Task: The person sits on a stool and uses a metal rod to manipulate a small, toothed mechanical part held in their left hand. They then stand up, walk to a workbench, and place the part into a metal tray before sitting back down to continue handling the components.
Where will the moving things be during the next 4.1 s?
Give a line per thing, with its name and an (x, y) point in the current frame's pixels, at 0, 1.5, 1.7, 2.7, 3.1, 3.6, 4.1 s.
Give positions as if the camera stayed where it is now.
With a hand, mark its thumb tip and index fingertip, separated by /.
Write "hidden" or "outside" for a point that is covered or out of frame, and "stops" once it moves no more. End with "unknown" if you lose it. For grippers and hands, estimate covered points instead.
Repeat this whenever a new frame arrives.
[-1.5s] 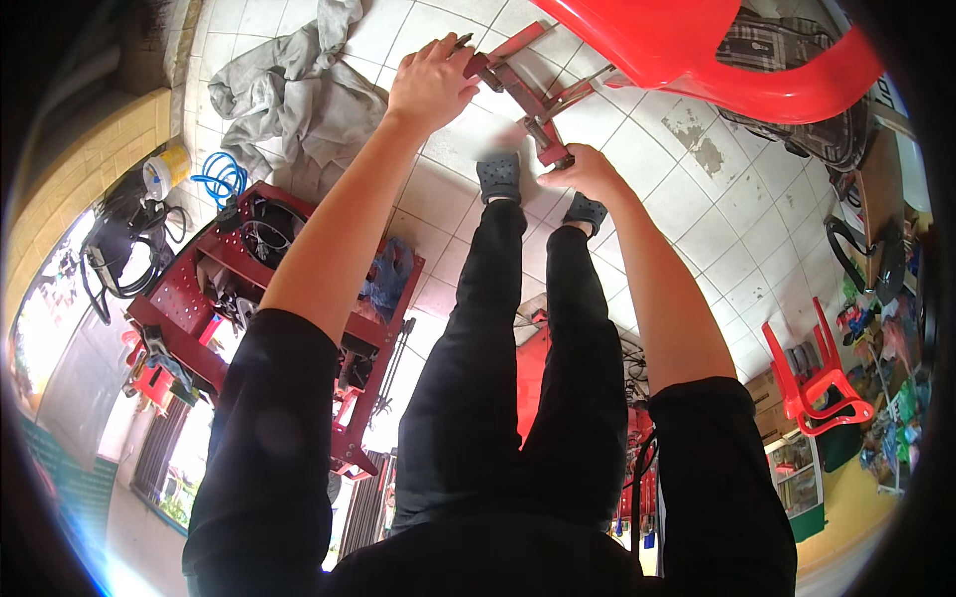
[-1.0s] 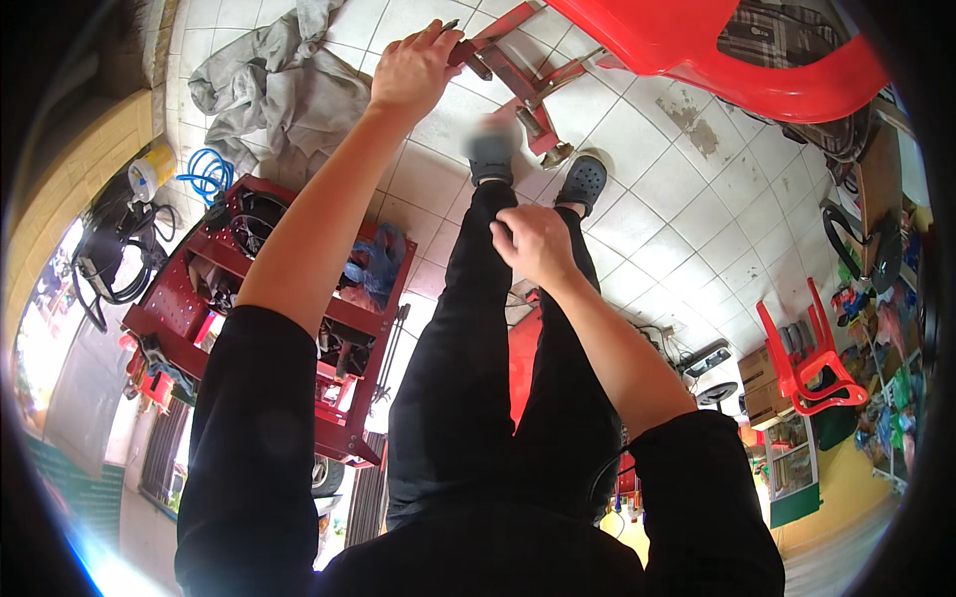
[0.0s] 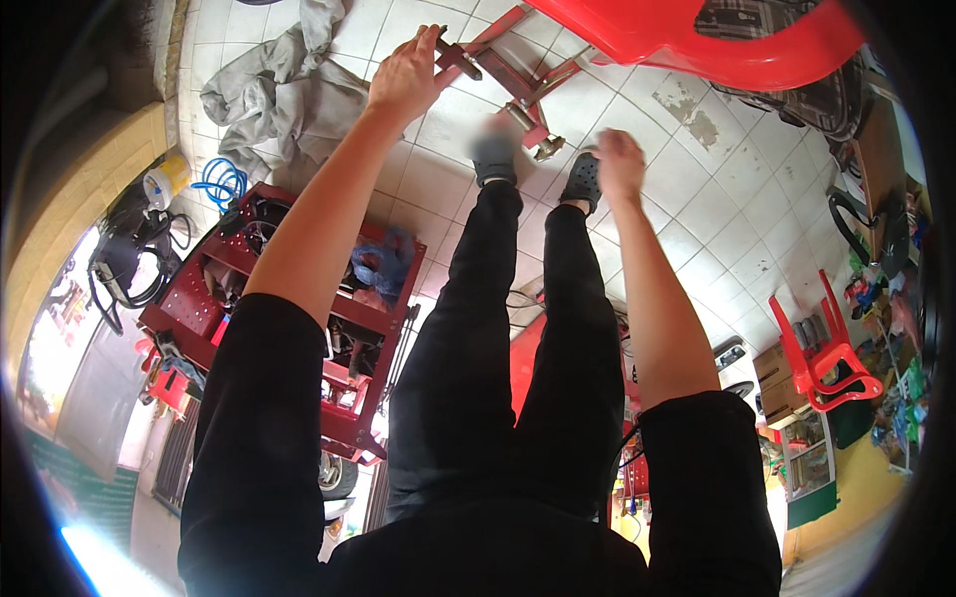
left hand: (453, 70)/(431, 26) (818, 348)/(814, 332) (826, 379)/(830, 362) (764, 455)/(769, 447) (768, 444)/(769, 439) (767, 441)/(767, 435) (755, 402)/(758, 397)
right hand: (601, 135)/(597, 142) (753, 463)/(745, 459) (769, 463)/(763, 460) (737, 477)/(735, 474) (817, 462)/(817, 455) (816, 483)/(814, 477) (752, 406)/(753, 398)

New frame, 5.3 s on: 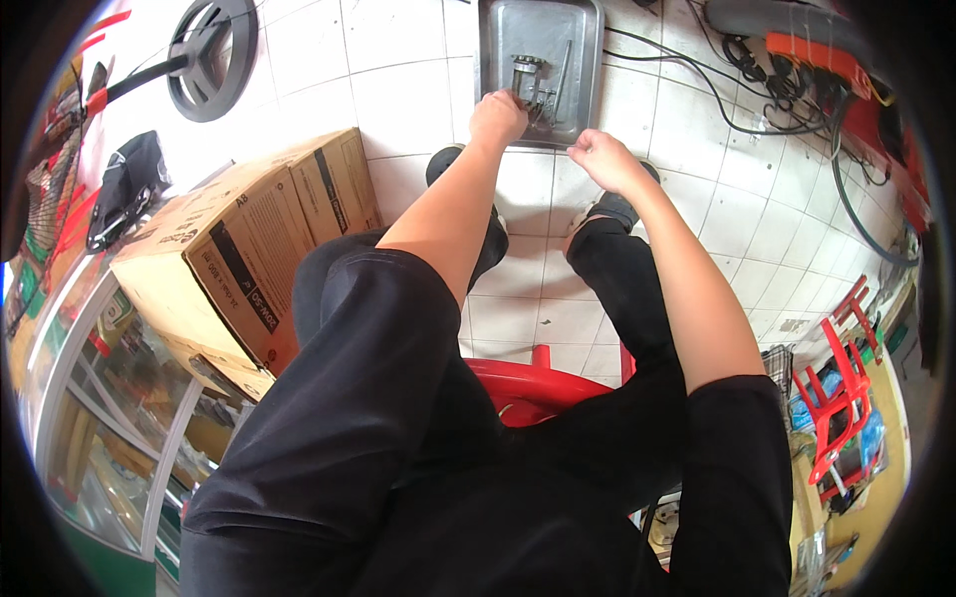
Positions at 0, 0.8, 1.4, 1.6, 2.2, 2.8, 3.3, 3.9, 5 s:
toothed metal mechanical part: (526, 82) (513, 74) (658, 153) (703, 276) (673, 297) (700, 268) (685, 389) (528, 505) (535, 475)
thin metal rod: (562, 81) (563, 70) hidden hidden hidden hidden hidden hidden outside
left hand: (517, 111)/(517, 107) (529, 86)/(499, 79) (668, 111)/(684, 126) (722, 240)/(718, 250) (687, 283)/(704, 275) (705, 296)/(703, 286) (697, 421)/(698, 370) (529, 542)/(562, 488) (551, 480)/(551, 467)
right hand: (573, 156)/(582, 155) (555, 113)/(557, 115) (638, 195)/(641, 190) (692, 311)/(697, 277) (589, 465)/(583, 458) (604, 464)/(600, 460) (632, 434)/(627, 428) (498, 498)/(500, 464) outside

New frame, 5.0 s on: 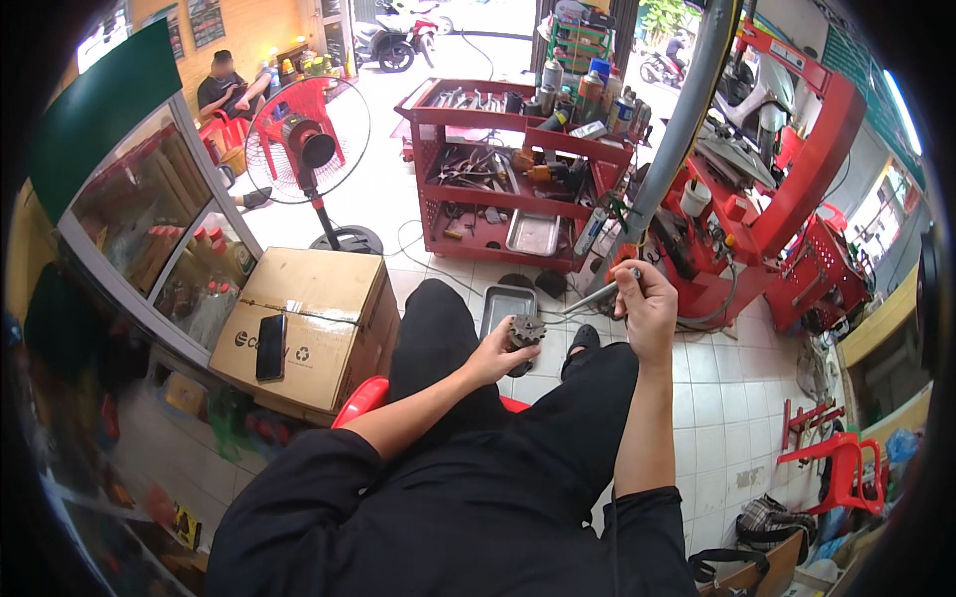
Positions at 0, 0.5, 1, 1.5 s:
toothed metal mechanical part: (524, 333) (536, 352) (534, 349) (535, 357)
thin metal rod: (599, 294) (575, 320) (565, 320) (563, 331)
left hand: (535, 348)/(530, 324) (543, 373)/(537, 337) (547, 369)/(536, 335) (546, 376)/(540, 343)
right hand: (618, 271)/(612, 272) (593, 288)/(589, 291) (576, 299)/(576, 301) (568, 307)/(574, 291)

